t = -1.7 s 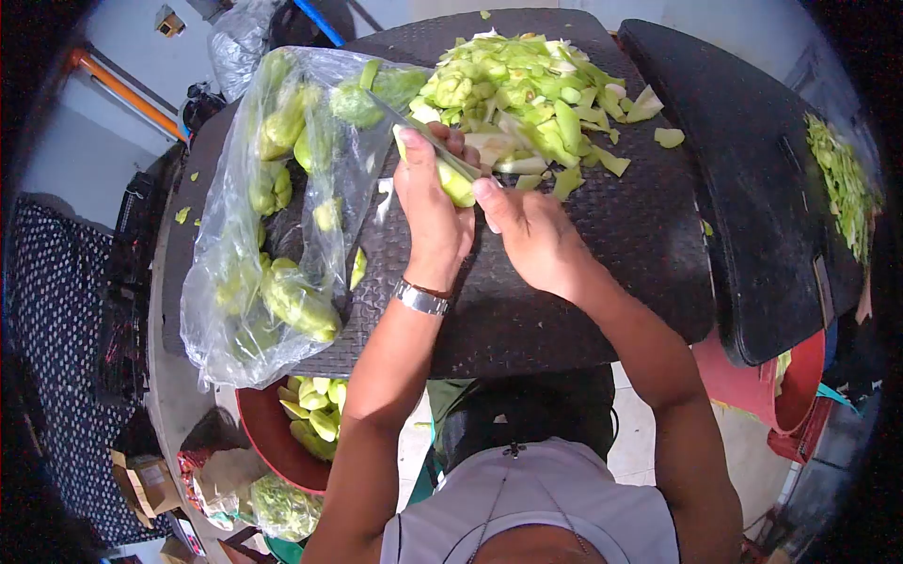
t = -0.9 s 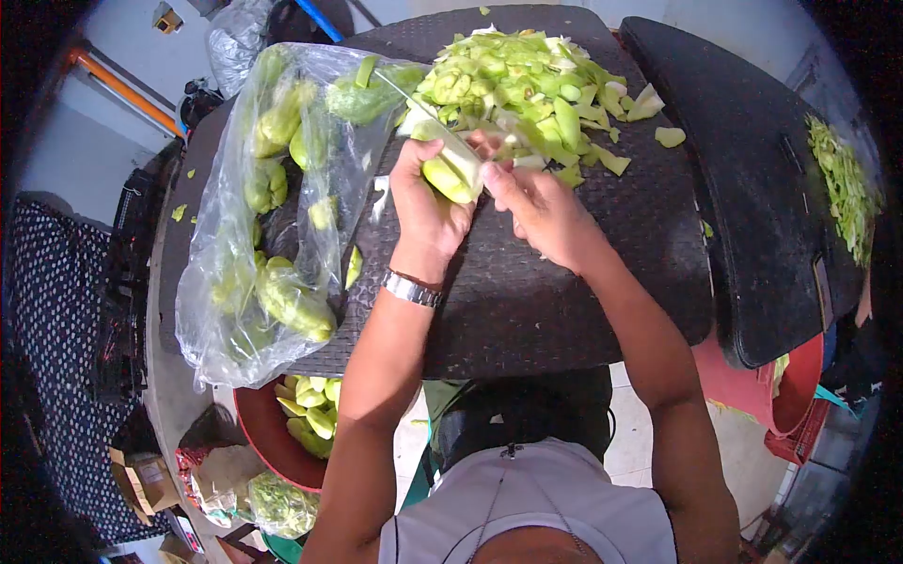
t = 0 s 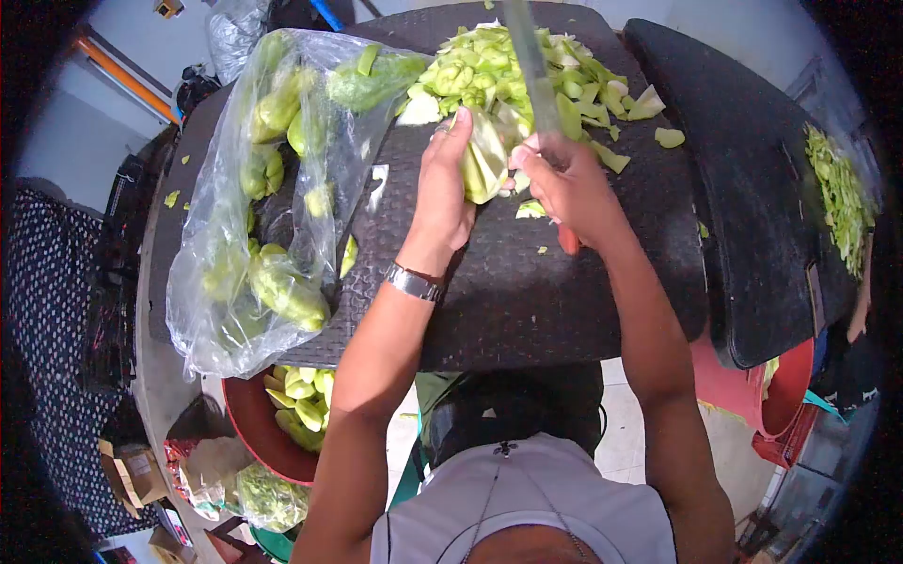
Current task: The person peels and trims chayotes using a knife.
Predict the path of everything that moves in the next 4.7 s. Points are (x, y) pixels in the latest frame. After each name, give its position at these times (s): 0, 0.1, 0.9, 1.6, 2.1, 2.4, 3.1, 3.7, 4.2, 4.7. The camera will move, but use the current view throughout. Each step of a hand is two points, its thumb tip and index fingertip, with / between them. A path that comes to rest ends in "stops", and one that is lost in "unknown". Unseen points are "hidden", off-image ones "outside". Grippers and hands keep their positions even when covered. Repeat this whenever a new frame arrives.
knife with red handle: (542, 106) (531, 124) (444, 186) (445, 184) (443, 178) (437, 180) (433, 178) (426, 169) (440, 163) (508, 119)
peeled chayote half: (483, 155) (469, 159) (436, 145) (435, 151) (438, 157) (431, 158) (423, 157) (431, 158) (429, 155) (463, 158)
left hand: (458, 111)/(490, 121) (438, 111)/(478, 119) (378, 133)/(436, 110) (379, 133)/(436, 115) (375, 124)/(444, 126) (367, 131)/(435, 129) (360, 140)/(426, 131) (380, 135)/(440, 128) (371, 136)/(437, 123) (429, 115)/(466, 119)
right hand: (519, 152)/(517, 168) (526, 138)/(507, 167) (456, 214)/(498, 213) (462, 205)/(504, 207) (466, 196)/(490, 211) (463, 197)/(489, 206) (453, 203)/(495, 198) (455, 190)/(489, 219) (452, 183)/(489, 190) (503, 150)/(518, 167)

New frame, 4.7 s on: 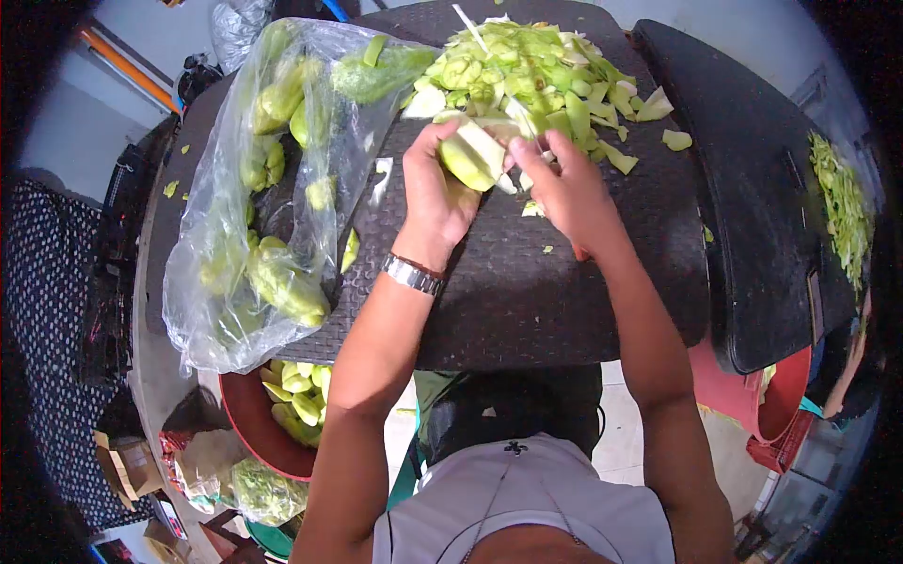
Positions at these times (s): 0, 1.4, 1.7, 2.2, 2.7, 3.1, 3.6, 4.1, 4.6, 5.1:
knife with red handle: (518, 116) (475, 143) (507, 131) (512, 128) (497, 137) (494, 133) (490, 136) (496, 139) (531, 110) (493, 160)
peeled chayote half: (471, 154) (411, 147) (443, 148) (299, 421) hidden hidden hidden hidden hidden hidden
whole green chayote: (305, 124) (305, 124) (305, 124) (305, 124) (305, 124) (311, 120) (317, 115) (323, 111) (334, 111) (496, 124)
left hand: (437, 109)/(475, 115) (347, 131)/(401, 106) (405, 117)/(448, 108) (311, 432)/(300, 407) (277, 149)/(267, 143) (341, 102)/(314, 99) (322, 118)/(320, 101) (344, 121)/(309, 111) (339, 97)/(347, 85) (509, 183)/(496, 141)
right hand: (513, 147)/(526, 165) (481, 165)/(524, 174) (511, 143)/(526, 173) (505, 163)/(522, 179) (497, 172)/(520, 181) (503, 171)/(521, 177) (497, 177)/(522, 177) (502, 175)/(524, 175) (521, 149)/(533, 163) (508, 200)/(550, 159)

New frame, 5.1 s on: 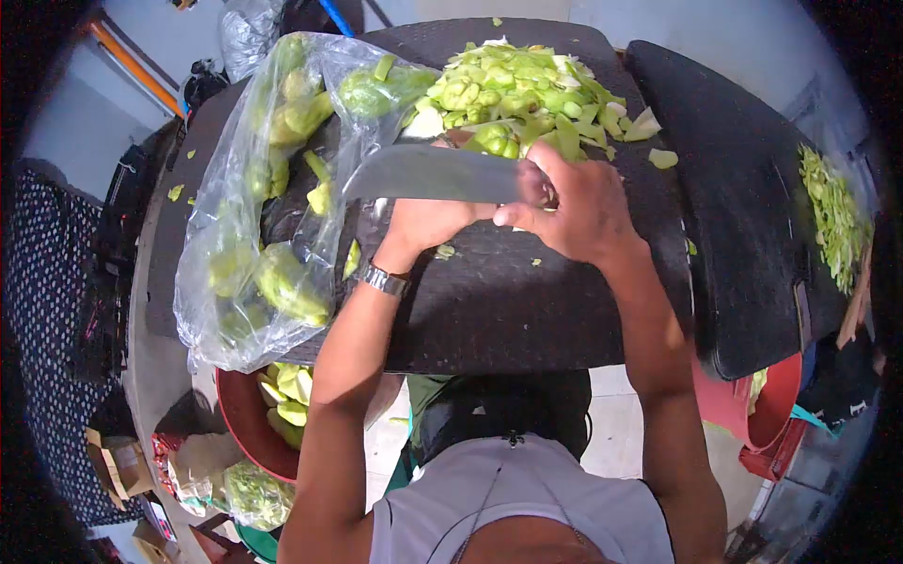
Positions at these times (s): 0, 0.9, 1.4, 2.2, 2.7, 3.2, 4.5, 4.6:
knife with red handle: (487, 179) (531, 134) (576, 124) (570, 126) (531, 151) (570, 134) (483, 204) (487, 199)
whole green chayote: (491, 145) (454, 169) (487, 207) (487, 218) (424, 170) (480, 153) (478, 178) (477, 177)
left hand: (501, 200)/(490, 161) (490, 189)/(470, 152) (504, 254)/(513, 191) (502, 260)/(510, 207) (386, 128)/(427, 127) (444, 151)/(444, 141) (508, 200)/(464, 150) (509, 201)/(464, 150)
right hand: (499, 216)/(538, 179) (538, 150)/(552, 182) (543, 145)/(553, 173) (527, 148)/(556, 165) (502, 183)/(508, 189) (542, 143)/(537, 173) (489, 230)/(530, 201) (494, 225)/(535, 197)

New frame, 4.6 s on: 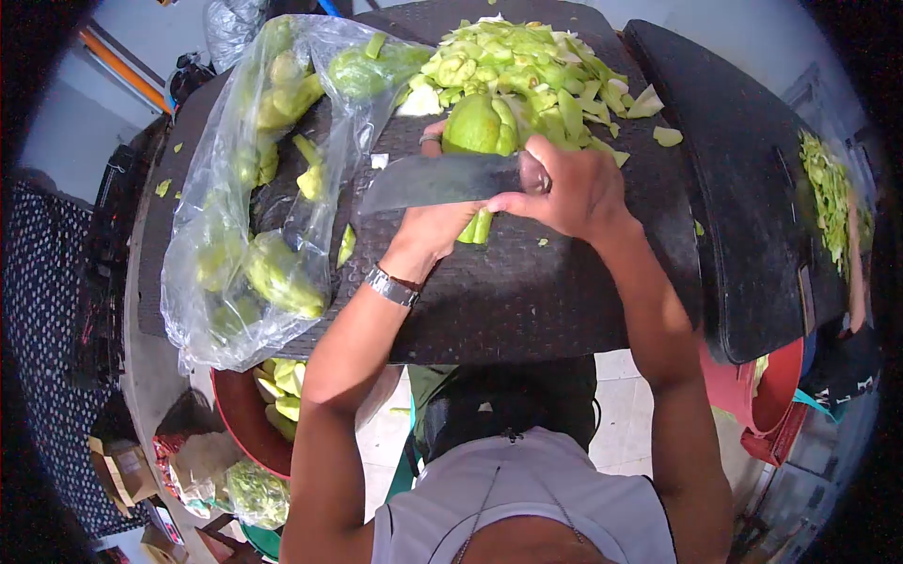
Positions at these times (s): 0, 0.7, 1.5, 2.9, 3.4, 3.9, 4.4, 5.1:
knife with red handle: (491, 176) (499, 164) (560, 101) (547, 125) (570, 82) (516, 113) (500, 178) (516, 135)
whole green chayote: (480, 152) (489, 148) (480, 155) (496, 168) (428, 121) (437, 130) (480, 142) (471, 153)
left hand: (515, 177)/(464, 125) (511, 201)/(469, 123) (501, 203)/(478, 130) (493, 219)/(489, 131) (408, 136)/(450, 100) (481, 171)/(454, 120) (509, 202)/(474, 118) (489, 197)/(466, 124)
right hand: (499, 203)/(542, 174) (509, 184)/(548, 162) (570, 123)/(589, 139) (556, 158)/(583, 156) (586, 104)/(590, 140) (530, 141)/(555, 153) (511, 201)/(552, 173) (528, 163)/(556, 132)

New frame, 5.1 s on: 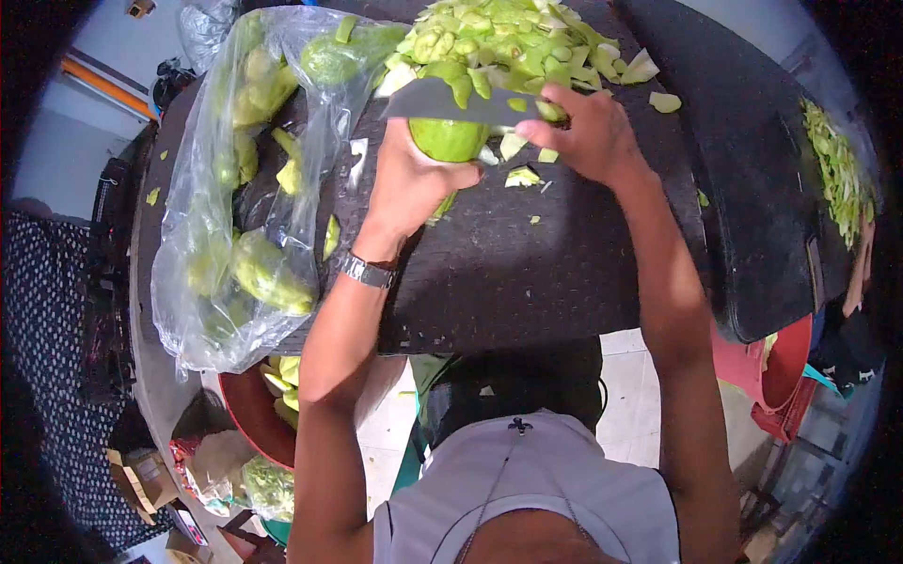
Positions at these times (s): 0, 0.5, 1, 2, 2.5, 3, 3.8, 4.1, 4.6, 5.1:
knife with red handle: (497, 107) (514, 71) (464, 99) (515, 72) (477, 152) (483, 138) (532, 70) (522, 78) (504, 90) (454, 140)
whole green chayote: (449, 130) (437, 121) (432, 122) (464, 134) (467, 131) (472, 147) (407, 130) (437, 133) (431, 139) (432, 141)
left hand: (472, 176)/(442, 99) (480, 165)/(442, 87) (476, 162)/(448, 103) (493, 199)/(459, 110) (468, 187)/(451, 115) (465, 186)/(457, 113) (341, 104)/(435, 76) (381, 103)/(457, 88) (385, 110)/(436, 98) (385, 106)/(442, 106)
right hand: (511, 137)/(542, 102) (531, 93)/(552, 113) (493, 133)/(517, 121) (531, 104)/(556, 113) (505, 179)/(533, 131) (516, 156)/(543, 128) (566, 91)/(566, 93) (557, 98)/(550, 101) (544, 97)/(545, 111) (474, 177)/(512, 161)

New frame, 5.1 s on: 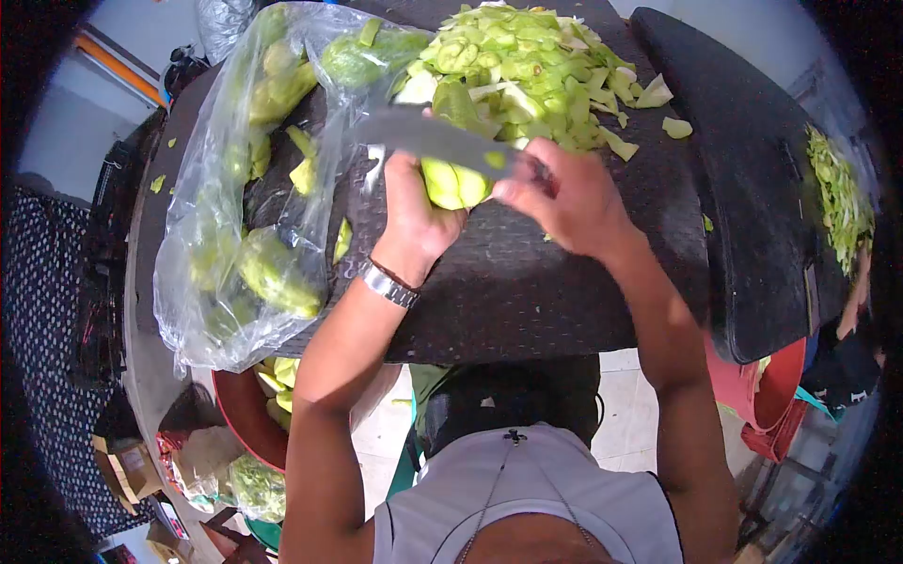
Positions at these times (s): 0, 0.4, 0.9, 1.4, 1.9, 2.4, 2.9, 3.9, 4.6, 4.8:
knife with red handle: (480, 154) (461, 201) (469, 190) (484, 163) (512, 132) (523, 109) (545, 62) (466, 175) (490, 146) (471, 174)
whole green chayote: (456, 152) (455, 151) (458, 145) (458, 147) (455, 152) (465, 156) (447, 142) (436, 135) (453, 151) (462, 140)
left hand: (413, 113)/(468, 118) (422, 118)/(477, 122) (422, 114)/(472, 116) (413, 118)/(470, 115) (413, 121)/(471, 115) (435, 119)/(494, 128) (411, 109)/(459, 106) (391, 111)/(445, 104) (396, 130)/(456, 112) (399, 127)/(458, 111)
right hand: (497, 192)/(534, 178) (480, 231)/(518, 191) (497, 212)/(534, 178) (505, 198)/(549, 170) (532, 162)/(561, 149) (535, 133)/(569, 137) (563, 97)/(583, 126) (489, 208)/(524, 178) (518, 186)/(538, 163) (504, 205)/(522, 172)

